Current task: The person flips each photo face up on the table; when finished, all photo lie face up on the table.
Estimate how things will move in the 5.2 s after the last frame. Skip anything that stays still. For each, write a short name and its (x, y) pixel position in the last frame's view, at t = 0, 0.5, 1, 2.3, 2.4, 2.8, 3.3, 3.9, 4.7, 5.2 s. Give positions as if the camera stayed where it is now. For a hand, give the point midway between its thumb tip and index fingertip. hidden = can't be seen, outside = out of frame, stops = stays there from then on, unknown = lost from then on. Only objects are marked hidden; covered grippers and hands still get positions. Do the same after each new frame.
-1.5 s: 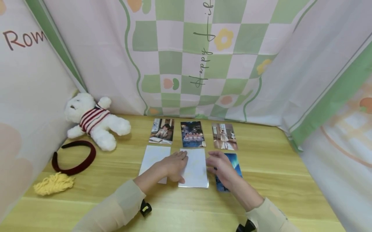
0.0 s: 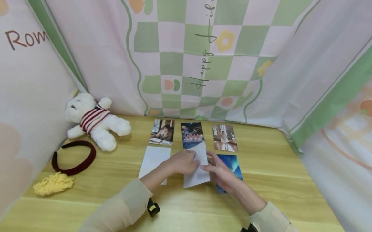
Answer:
left hand: (205, 157) (207, 151) (206, 149) (192, 164) (193, 166) (194, 169) (194, 174) (185, 166) (156, 164) (156, 166)
right hand: (211, 158) (205, 166) (202, 169) (202, 183) (202, 183) (203, 184) (203, 183) (193, 168) (181, 157) (182, 156)

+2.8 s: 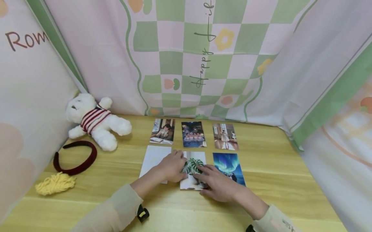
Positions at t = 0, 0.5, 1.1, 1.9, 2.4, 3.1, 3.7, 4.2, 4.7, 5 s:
left hand: (195, 168) (195, 173) (186, 165) (156, 164) (157, 165) (160, 163) (166, 162) (169, 150) (168, 151) (162, 150)
right hand: (204, 183) (203, 181) (193, 167) (182, 156) (183, 155) (179, 157) (177, 157) (169, 166) (163, 170) (164, 174)

